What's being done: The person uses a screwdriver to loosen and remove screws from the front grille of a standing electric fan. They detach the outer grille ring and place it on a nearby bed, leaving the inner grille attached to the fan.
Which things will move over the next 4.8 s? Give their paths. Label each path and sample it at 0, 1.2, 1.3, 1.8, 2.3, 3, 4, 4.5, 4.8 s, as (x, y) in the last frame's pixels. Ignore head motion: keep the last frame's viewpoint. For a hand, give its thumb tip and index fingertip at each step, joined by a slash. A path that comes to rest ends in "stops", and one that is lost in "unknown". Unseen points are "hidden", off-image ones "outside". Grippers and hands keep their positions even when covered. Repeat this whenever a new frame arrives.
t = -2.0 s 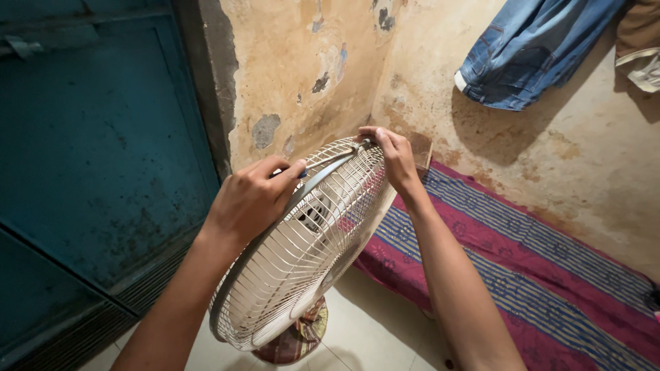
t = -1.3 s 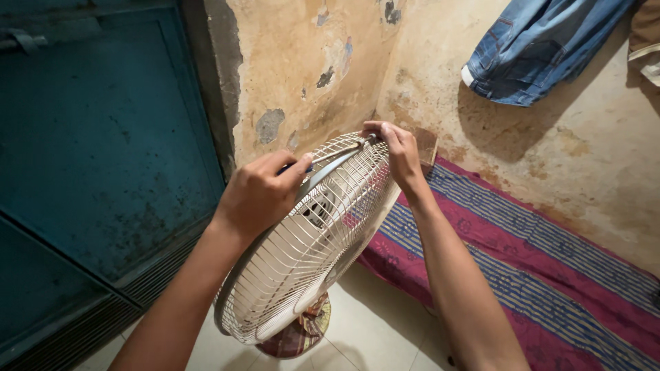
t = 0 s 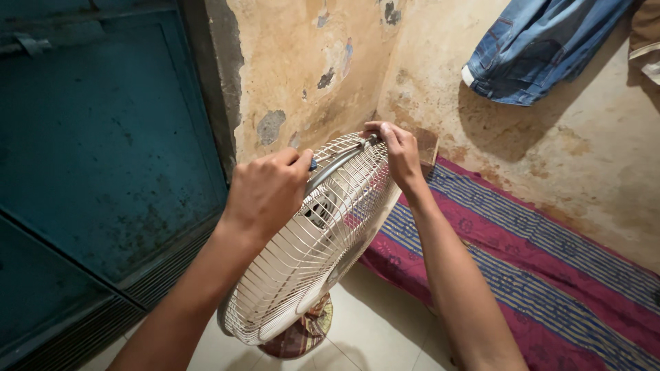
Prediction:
blue-handled screwdriver: (313, 163) (311, 164) (313, 167) (307, 167) (314, 163) (305, 165) (310, 181) (283, 216) (288, 213)
white standing fan with wire grille: (315, 238) (312, 239) (313, 238) (313, 239) (314, 236) (310, 239) (318, 236) (324, 234) (325, 230)
left hand: (297, 170)/(299, 163) (299, 168)/(300, 159) (308, 174)/(307, 155) (310, 174)/(309, 172) (305, 170)/(295, 170) (308, 166)/(296, 173) (313, 190)/(302, 185) (288, 220)/(278, 202) (292, 213)/(282, 200)
right hand: (385, 125)/(368, 126) (386, 124)/(367, 127) (387, 124)/(367, 128) (388, 123)/(367, 127) (387, 123)/(367, 127) (387, 124)/(366, 129) (375, 139)/(369, 131) (397, 142)/(389, 142) (396, 142)/(390, 142)

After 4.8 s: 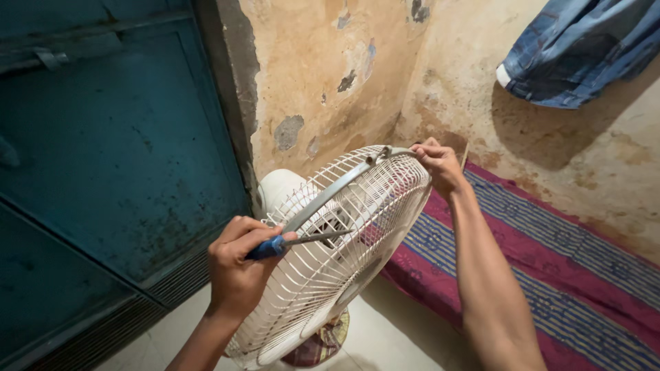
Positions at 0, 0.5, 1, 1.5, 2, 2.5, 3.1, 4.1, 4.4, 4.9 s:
blue-handled screwdriver: (287, 242) (294, 229) (332, 189) (330, 200) (330, 197) (295, 189) (320, 199) (318, 199) (320, 193) (320, 191)
white standing fan with wire grille: (333, 253) (333, 253) (327, 252) (326, 258) (329, 256) (321, 256) stops
left hand: (292, 242)/(281, 228) (301, 233)/(282, 228) (329, 197)/(320, 190) (326, 200)/(317, 194) (334, 202)/(319, 191) (291, 203)/(290, 174) (318, 204)/(316, 186) (317, 207)/(318, 188) (322, 209)/(314, 186) (326, 200)/(314, 200)
right hand: (415, 153)/(409, 152) (410, 149)/(401, 149) (389, 147)/(384, 145) stops

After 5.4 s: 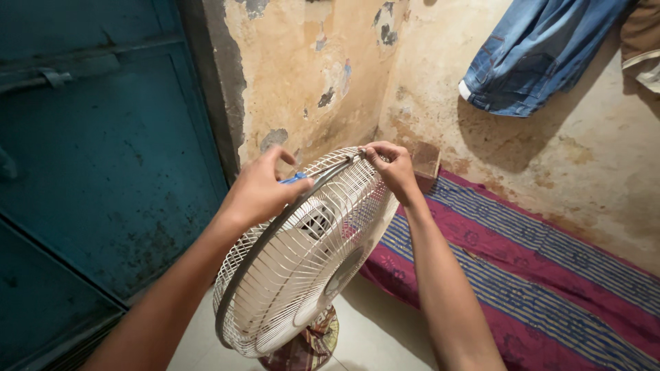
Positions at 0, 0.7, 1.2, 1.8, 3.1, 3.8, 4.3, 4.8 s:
blue-handled screwdriver: (304, 176) (304, 180) (306, 181) (303, 180) (311, 194) (301, 193) (375, 173) (327, 227)
white standing fan with wire grille: (309, 249) (309, 248) (310, 249) (311, 248) (314, 244) (314, 244) (290, 248) (322, 250)
left hand: (309, 182)/(297, 171) (303, 187)/(291, 194) (307, 184)/(292, 172) (306, 185)/(288, 194) (323, 206)/(303, 196) (316, 201)/(300, 195) (362, 193)/(366, 159) (407, 151)/(415, 157)
right hand: (367, 150)/(362, 149) (367, 150)/(364, 148) (367, 151)/(364, 148) (367, 152)/(362, 148) (375, 150)/(370, 144) (382, 151)/(380, 141) (374, 165)/(370, 157) (304, 231)/(345, 216)

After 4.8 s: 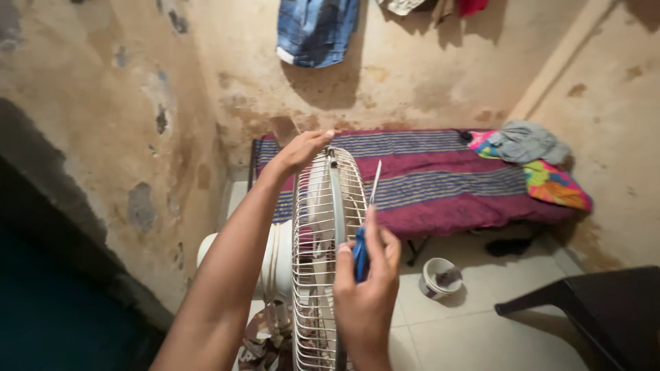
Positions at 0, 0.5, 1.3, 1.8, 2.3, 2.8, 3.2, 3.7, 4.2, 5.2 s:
blue-handled screwdriver: (364, 230) (346, 247) (348, 221) (356, 219) (350, 214) (347, 214) (345, 214) (342, 210) (345, 212) (352, 214)
left hand: (329, 135)/(330, 137) (341, 148)/(346, 152) (347, 155)/(352, 152) stops
right hand: (345, 248)/(372, 211) (336, 260)/(360, 236) (345, 234)/(369, 228) (359, 231)/(377, 237) (351, 228)/(375, 233) (361, 228)/(376, 235) (354, 229)/(378, 239) (356, 219)/(369, 240) (348, 227)/(372, 239) (363, 225)/(377, 229)

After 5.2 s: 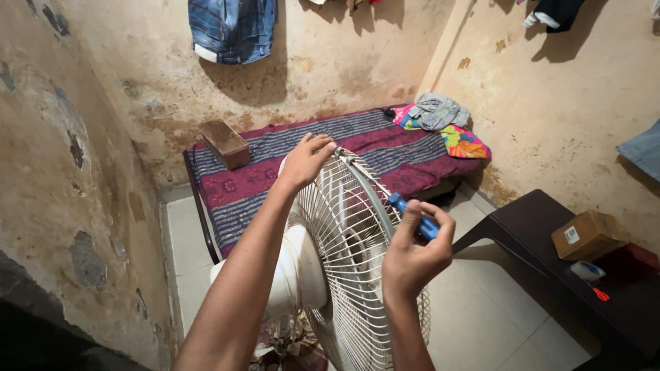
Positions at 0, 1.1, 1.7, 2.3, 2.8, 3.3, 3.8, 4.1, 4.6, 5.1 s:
left hand: (332, 147)/(331, 140) (337, 148)/(338, 149) (339, 147)/(337, 151) (341, 141)/(337, 151) (336, 147)/(342, 147) (340, 144)/(339, 152) stops
right hand: (411, 205)/(422, 206) (409, 204)/(457, 191) (401, 205)/(422, 200) (399, 205)/(442, 190) (399, 207)/(435, 194) (393, 210)/(437, 194) (395, 210)/(441, 193) (408, 207)/(453, 197) (396, 213)/(436, 204) (409, 210)/(451, 200)

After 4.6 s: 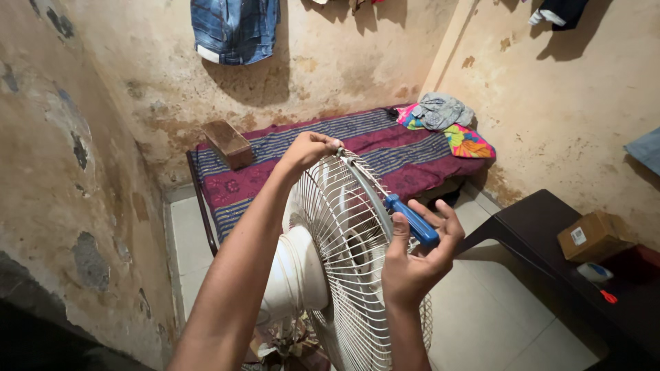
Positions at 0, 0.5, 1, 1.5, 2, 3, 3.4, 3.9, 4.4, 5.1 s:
left hand: (336, 146)/(339, 148) (339, 144)/(340, 151) (340, 144)/(341, 150) (341, 144)/(341, 150) (340, 144)/(341, 149) (337, 141)/(336, 146) (331, 139)/(332, 142) (327, 135)/(332, 137) stops
right hand: (398, 214)/(439, 204) (411, 210)/(454, 200) (392, 214)/(412, 210) (411, 210)/(432, 213) (404, 208)/(420, 211) (418, 207)/(422, 214) (415, 218)/(429, 211) (394, 209)/(429, 204) (410, 216)/(460, 201) (407, 203)/(422, 212)

